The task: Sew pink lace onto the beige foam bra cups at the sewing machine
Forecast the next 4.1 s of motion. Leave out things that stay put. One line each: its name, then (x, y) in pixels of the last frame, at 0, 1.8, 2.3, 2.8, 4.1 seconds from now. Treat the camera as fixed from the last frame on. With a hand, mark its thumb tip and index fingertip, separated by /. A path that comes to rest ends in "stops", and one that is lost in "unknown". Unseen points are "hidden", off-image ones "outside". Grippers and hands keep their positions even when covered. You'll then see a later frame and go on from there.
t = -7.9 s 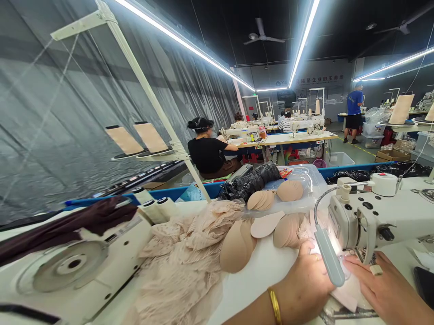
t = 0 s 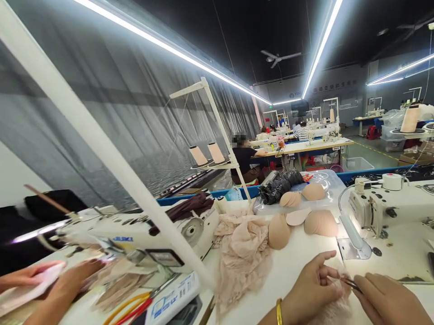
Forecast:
pale pink lace bra piece: (337, 305) (350, 293) (340, 291) (345, 291) (318, 245)
beige foam bra cup: (278, 231) (278, 231) (278, 231) hidden (338, 259)
metal scissors: (353, 284) hidden hidden (424, 275) (424, 275)
left hand: (345, 301)/(336, 255) (363, 300)/(343, 285) (335, 279)/(325, 267) unknown

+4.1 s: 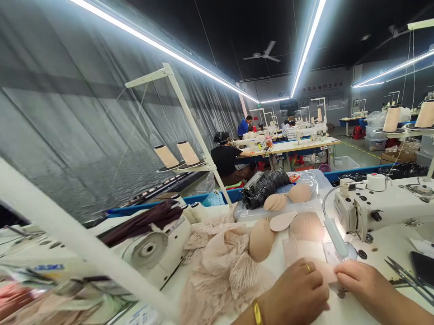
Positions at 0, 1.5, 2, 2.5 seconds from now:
beige foam bra cup: (324, 271) (344, 273) (346, 269) (346, 269)
left hand: (328, 307)/(317, 297) (340, 275)/(336, 277) (341, 268)/(340, 267) (343, 265)/(339, 264)
right hand: (342, 274)/(337, 288) (360, 276)/(350, 283) (357, 268)/(347, 273) (360, 267)/(352, 276)

